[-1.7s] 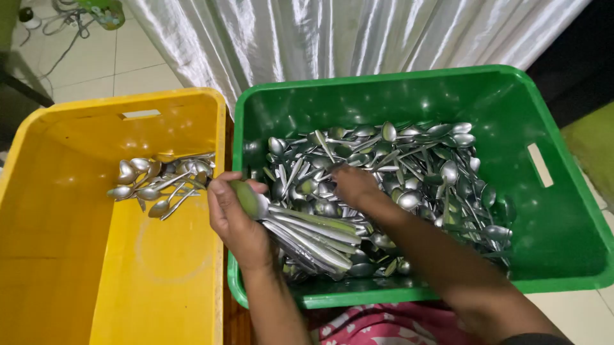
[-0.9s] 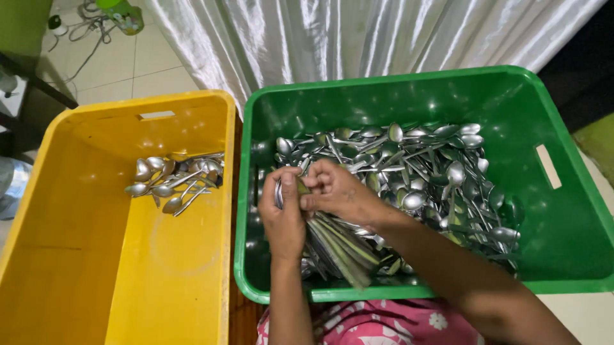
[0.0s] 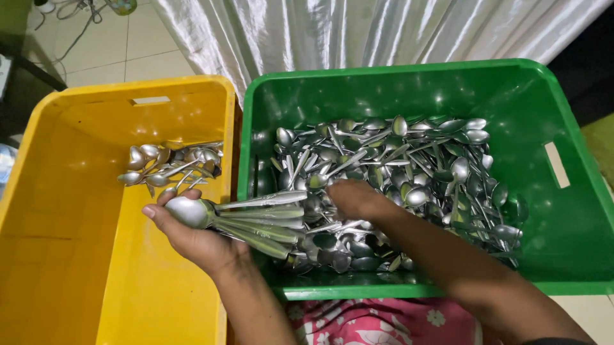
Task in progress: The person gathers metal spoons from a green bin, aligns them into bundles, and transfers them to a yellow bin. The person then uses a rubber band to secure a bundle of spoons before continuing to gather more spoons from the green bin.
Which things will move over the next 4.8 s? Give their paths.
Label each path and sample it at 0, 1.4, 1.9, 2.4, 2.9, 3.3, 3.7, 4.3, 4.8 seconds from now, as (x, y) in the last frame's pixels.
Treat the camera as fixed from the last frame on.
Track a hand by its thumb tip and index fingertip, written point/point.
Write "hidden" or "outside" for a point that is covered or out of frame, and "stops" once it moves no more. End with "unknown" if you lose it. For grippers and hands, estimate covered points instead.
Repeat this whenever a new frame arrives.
bundle of metal spoons: (238, 220) (287, 210) (284, 211) (285, 208) (307, 216) (320, 221) (328, 218) (272, 213) (262, 224)
left hand: (145, 207)/(165, 194) (223, 160)/(236, 162) (240, 160)/(240, 163) (227, 161)/(232, 161) (283, 155)/(285, 157) (306, 159)/(303, 159) (311, 159)/(306, 157) (205, 173)/(209, 176) (188, 185)/(192, 187)
right hand: (339, 213)/(337, 205) (306, 195)/(287, 182) (316, 164)/(308, 168) (334, 183)/(337, 181) (318, 160)/(329, 172) (314, 163)/(320, 178) (311, 181)/(319, 200) (313, 210)/(312, 201) (342, 188)/(346, 181)

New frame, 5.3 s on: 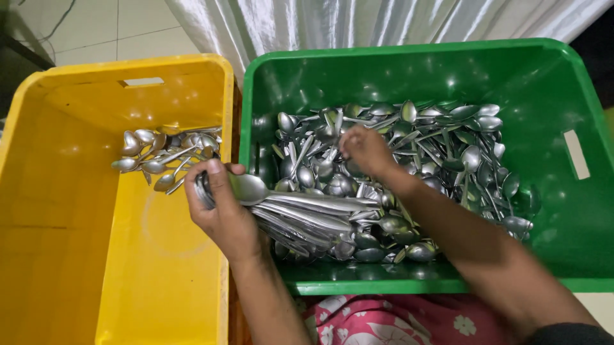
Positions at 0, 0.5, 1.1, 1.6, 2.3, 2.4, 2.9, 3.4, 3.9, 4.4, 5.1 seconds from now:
bundle of metal spoons: (278, 209) (298, 200) (315, 200) (299, 207) (290, 211) (291, 213) (294, 206) (364, 228) (447, 232) (470, 239) (461, 226)
small bunch of metal spoons: hidden hidden hidden hidden hidden hidden (370, 131) (481, 143) (500, 220) (517, 235) hidden
left hand: (211, 160)/(213, 162) (232, 150)/(241, 149) (269, 144)/(263, 142) (245, 155)/(239, 155) (234, 157)/(233, 159) (233, 156)/(233, 159) (242, 150)/(242, 153) (344, 156)/(339, 158) (454, 149)/(447, 146) (485, 159)/(470, 153) (487, 173)/(468, 148)
right hand: (345, 144)/(342, 142) (309, 191)/(295, 185) (382, 155)/(387, 160) (379, 165)/(383, 149) (399, 135)/(388, 127) (374, 144)/(364, 134) (372, 132)/(364, 119) (525, 73)/(530, 80) (501, 176)/(509, 140) (524, 194)/(510, 163) (477, 188)/(460, 168)

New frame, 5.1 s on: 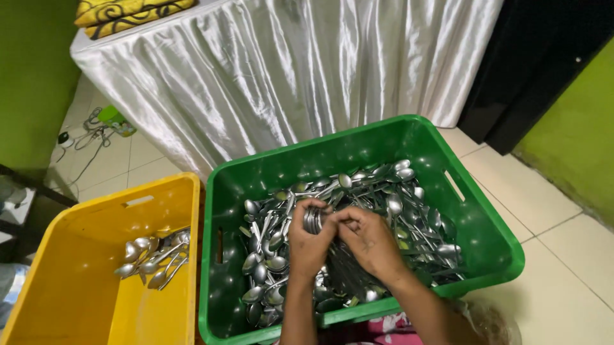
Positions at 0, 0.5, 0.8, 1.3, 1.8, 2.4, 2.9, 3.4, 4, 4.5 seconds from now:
bundle of metal spoons: (336, 254) (319, 254) (324, 262) (321, 263) (314, 257) (314, 252) (319, 251) (323, 251) (323, 253) (322, 247)
left hand: (338, 218)/(325, 206) (300, 221)/(294, 207) (310, 225)/(306, 212) (309, 228)/(307, 214) (302, 222)/(296, 209) (313, 228)/(305, 204) (309, 217)/(312, 203) (307, 212)/(311, 198) (305, 213)/(312, 201) (301, 215)/(307, 199)
right hand: (338, 228)/(327, 219) (339, 260)/(332, 249) (342, 273)/(339, 262) (339, 280)/(337, 267) (315, 276)/(319, 280) (320, 270)/(310, 267) (327, 264)/(326, 276) (333, 254)/(334, 274) (329, 259)/(331, 269) (323, 267)/(329, 267)

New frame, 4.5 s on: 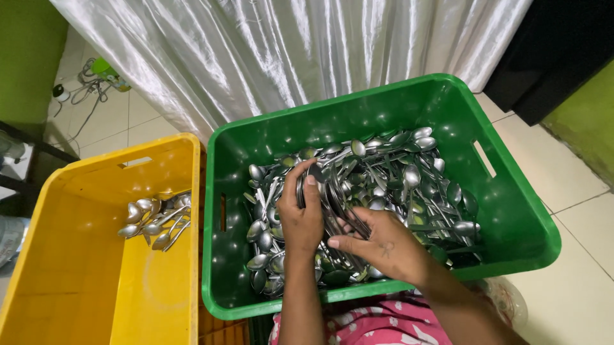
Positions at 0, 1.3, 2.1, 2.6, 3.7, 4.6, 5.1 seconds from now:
bundle of metal spoons: (334, 218) (337, 223) (336, 217) (323, 218) (318, 228) (333, 238) (330, 237)
left hand: (310, 182)/(316, 164) (313, 183)/(322, 166) (315, 181)/(319, 164) (298, 178)/(302, 168) (297, 184)/(300, 175) (337, 188)/(331, 169) (323, 186)/(320, 162)
right hand: (334, 240)/(341, 240) (345, 240)/(345, 242) (340, 236)/(341, 239) (330, 239)/(331, 251) (321, 244)/(316, 257) (341, 230)/(331, 243) (348, 239)/(336, 233)

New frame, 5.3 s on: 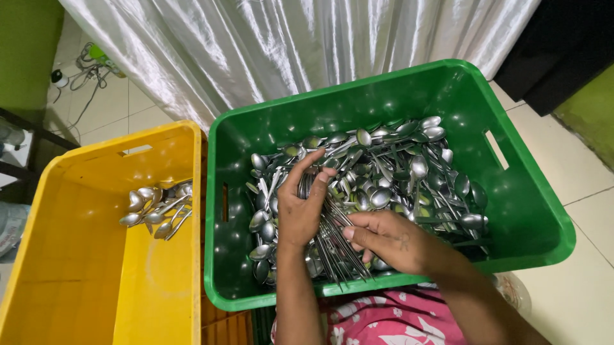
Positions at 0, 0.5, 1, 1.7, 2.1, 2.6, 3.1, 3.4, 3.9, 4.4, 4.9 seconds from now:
bundle of metal spoons: (333, 228) (329, 230) (321, 228) (309, 222) (307, 222) (312, 218) (331, 221) (356, 239) (354, 210) (373, 210) (387, 205)
left hand: (327, 174)/(323, 151) (325, 180)/(324, 153) (315, 181)/(312, 153) (297, 178)/(291, 151) (295, 178)/(287, 156) (303, 181)/(294, 164) (319, 207)/(311, 187) (352, 252)/(340, 239) (376, 218)/(361, 246) (370, 212)/(388, 219) (386, 209)/(400, 218)
right hand: (354, 232)/(338, 226) (356, 238)/(345, 213) (356, 246)/(339, 216) (337, 237)/(324, 218) (328, 238)/(320, 220) (312, 254)/(314, 260) (355, 235)/(366, 245) (365, 256)/(377, 251) (384, 196)/(362, 154) (367, 200)/(356, 193) (376, 192)/(366, 183)

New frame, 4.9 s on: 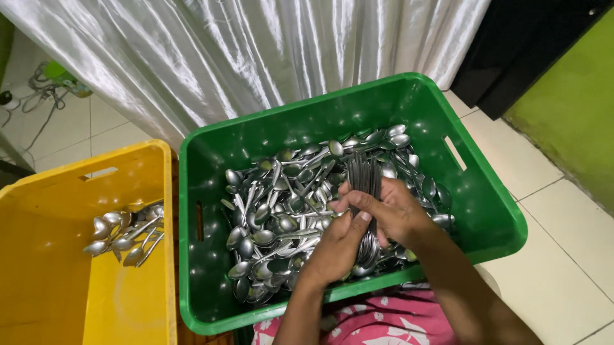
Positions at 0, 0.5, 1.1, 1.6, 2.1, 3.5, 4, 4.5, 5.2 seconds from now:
bundle of metal spoons: (365, 211) (350, 212) (313, 201) (319, 197) (325, 205) (329, 218) (335, 229) (339, 245) (419, 265)
rubber band: hidden hidden hidden hidden hidden (572, 284) (484, 256) (342, 210) (361, 287)
left hand: (364, 215)/(377, 223) (359, 218)/(371, 243) (326, 207)/(337, 218) (333, 205)/(343, 216) (338, 209)/(351, 221) (337, 219)/(355, 232) (342, 234)/(358, 251) (342, 240)/(363, 264) (397, 320)/(409, 296)
right hand: (354, 198)/(343, 191) (380, 181)/(369, 156) (504, 296)/(502, 293) (499, 288)/(496, 289) (520, 284)/(519, 291) (583, 278)/(591, 281) (432, 215)/(428, 175) (327, 222)/(305, 190) (358, 280)/(330, 292)

